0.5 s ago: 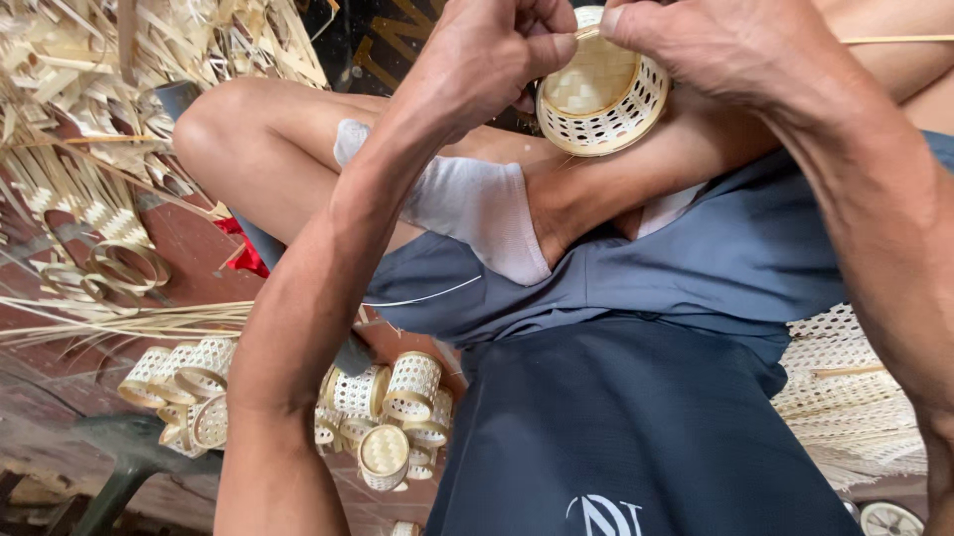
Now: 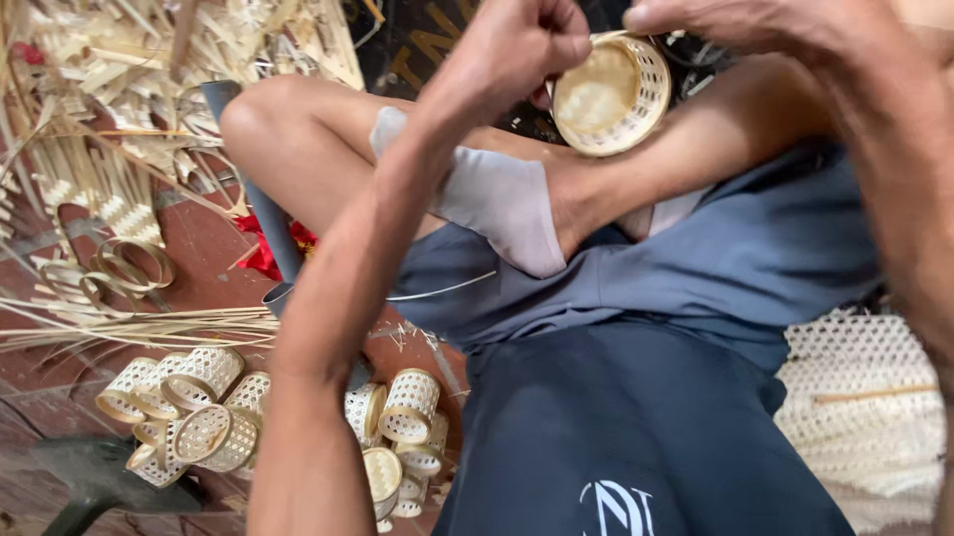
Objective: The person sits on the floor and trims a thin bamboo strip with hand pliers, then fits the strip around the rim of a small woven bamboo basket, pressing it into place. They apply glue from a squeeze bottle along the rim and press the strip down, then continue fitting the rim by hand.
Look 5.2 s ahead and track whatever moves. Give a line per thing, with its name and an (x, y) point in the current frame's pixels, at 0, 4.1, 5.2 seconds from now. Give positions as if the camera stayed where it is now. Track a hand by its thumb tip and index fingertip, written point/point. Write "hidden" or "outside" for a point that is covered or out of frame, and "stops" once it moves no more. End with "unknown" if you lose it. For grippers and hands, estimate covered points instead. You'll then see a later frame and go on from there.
small woven bamboo basket: (610, 94) (517, 83) (544, 101)
thin bamboo rim strip: (611, 36) (502, 35) hidden
left hand: (594, 45)/(583, 56) (475, 53)/(474, 67) (503, 65)/(497, 81)

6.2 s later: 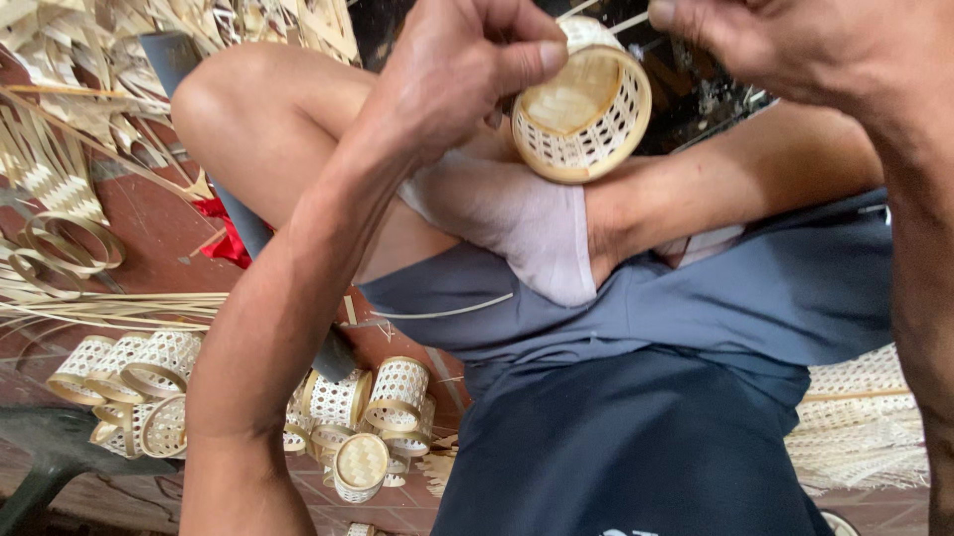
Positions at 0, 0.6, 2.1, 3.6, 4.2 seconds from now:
small woven bamboo basket: (581, 101) (580, 64) (581, 121) (597, 34) (606, 50)
thin bamboo rim strip: (629, 22) (607, 32) (611, 62) outside outside
left hand: (557, 57)/(556, 56) (560, 35)/(555, 29) (561, 63)/(551, 69) (555, 15)/outside outside
right hand: (649, 27)/(655, 17) (659, 35)/(669, 24) outside (673, 3)/outside outside/(692, 12)

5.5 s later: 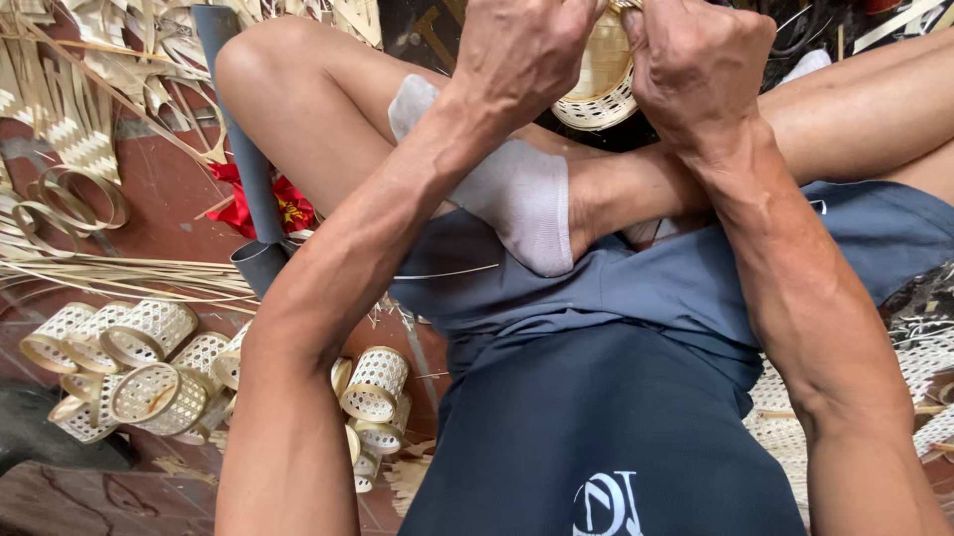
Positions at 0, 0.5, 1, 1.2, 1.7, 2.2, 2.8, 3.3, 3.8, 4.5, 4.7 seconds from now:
small woven bamboo basket: (599, 69) (604, 74) (611, 63) (617, 61) (613, 72) (608, 78) (602, 80) (610, 72) (604, 86) (617, 50) (622, 52)
thin bamboo rim strip: (620, 6) (636, 21) (642, 5) outside (622, 6) (624, 9) (613, 10) (618, 11) (607, 27) outside outside
right hand: (644, 27)/(654, 38) (691, 29)/(681, 16) (661, 59)/(668, 41) (669, 32)/(685, 7) (655, 19)/(666, 24) (654, 22)/(673, 39) (653, 28)/(673, 52) (662, 59)/(674, 9) (649, 60)/(649, 22) (664, 66)/(671, 19) (648, 88)/(659, 8)

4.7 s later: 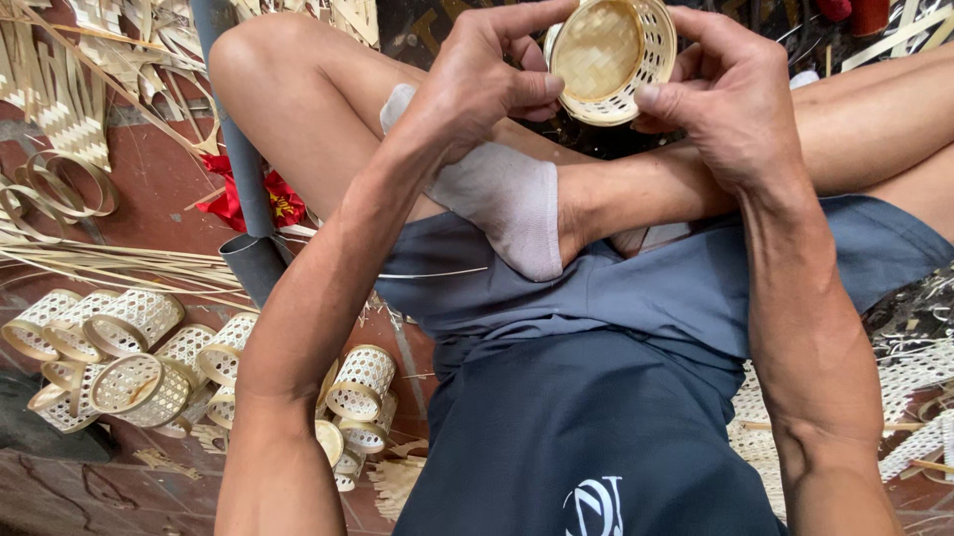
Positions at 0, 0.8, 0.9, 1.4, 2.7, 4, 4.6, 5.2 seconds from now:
small woven bamboo basket: (611, 58) (618, 43) (613, 43) (617, 82) (604, 44) (600, 79) (600, 77) (605, 55)
thin bamboo rim strip: outside (623, 6) (621, 9) (620, 32) hidden hidden hidden hidden
left hand: (565, 85)/(582, 2) (589, 68)/(604, 4) (593, 69)/(611, 9) (593, 82)/(618, 28) (537, 28)/(545, 3) (611, 12)/outside (603, 17)/(583, 13) (560, 35)/(562, 1)
right hand: (636, 96)/(649, 16) (593, 127)/(602, 116) (600, 126)/(613, 115) (635, 161)/(637, 141) (674, 63)/(668, 48) (648, 43)/(664, 6) (640, 80)/(649, 56) (669, 73)/(654, 44)

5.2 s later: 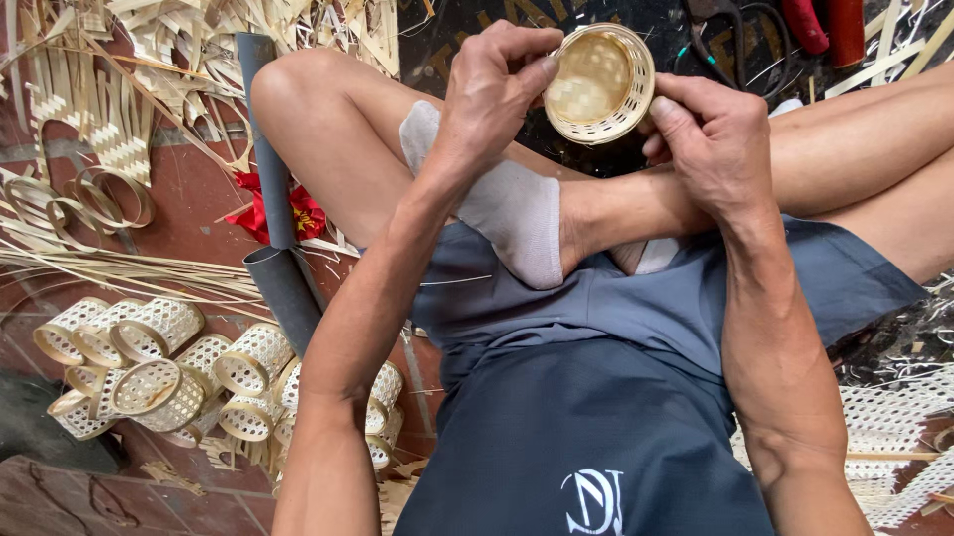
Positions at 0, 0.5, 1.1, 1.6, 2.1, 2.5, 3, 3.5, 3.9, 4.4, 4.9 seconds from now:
small woven bamboo basket: (599, 83) (602, 88) (605, 84) (611, 91) (517, 227) (495, 245) (508, 250) (533, 248) (643, 104) (794, 50) (843, 53)
left hand: (558, 65)/(561, 37) (556, 92)/(564, 36) (566, 108)/(568, 31) (572, 124)/(570, 38) (552, 261)/(472, 170) (530, 279)/(443, 214) (543, 282)/(448, 227) (555, 284)/(503, 180) (645, 174)/(632, 92) (756, 90)/(763, 18) (833, 182)/outside
right hand: (656, 98)/(643, 73) (643, 101)/(643, 62) (629, 110)/(635, 54) (635, 133)/(642, 64) (585, 271)/(588, 160) (554, 289)/(550, 200) (564, 269)/(554, 204) (602, 253)/(580, 202) outside unknown

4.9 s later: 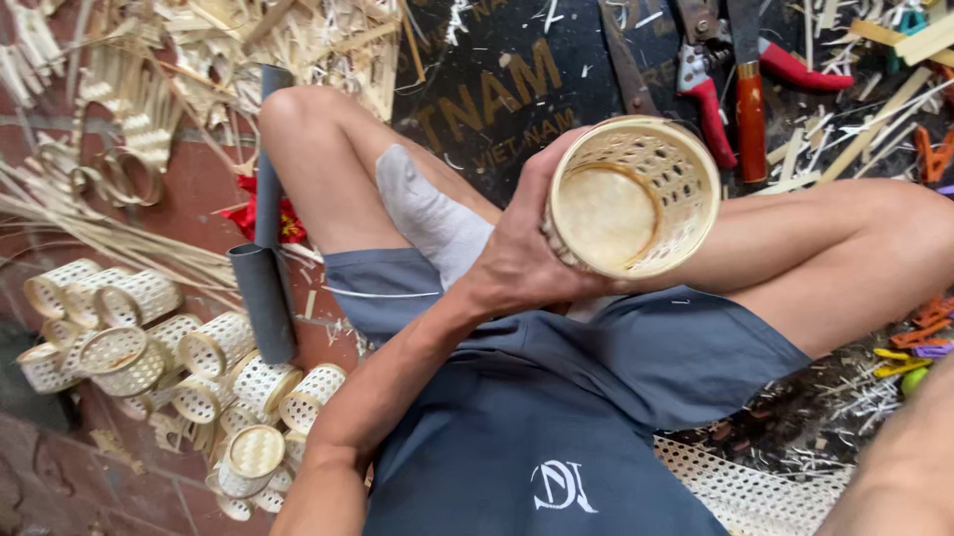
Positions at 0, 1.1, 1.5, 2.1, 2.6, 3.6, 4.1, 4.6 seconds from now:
small woven bamboo basket: (629, 201) (509, 358) (510, 364) (462, 325) (471, 320) (474, 298) (494, 301) (527, 342)
glue squeeze bottle with red cap: hidden (751, 372) (765, 385) (760, 389) (743, 398) (671, 446) (705, 455) (656, 413)
left hand: (625, 288)/(578, 140) (512, 404)/(462, 290) (511, 403)/(463, 291) (488, 344)/(385, 270) (495, 344)/(399, 270) (504, 327)/(396, 243) (510, 354)/(436, 244) (524, 387)/(480, 276)
right hand: (898, 196)/outside (717, 392)/(746, 324) (728, 415)/(748, 348) (742, 424)/(770, 348) (713, 415)/(746, 344) (650, 473)/(672, 393) (677, 474)/(686, 391) (631, 443)/(665, 356)

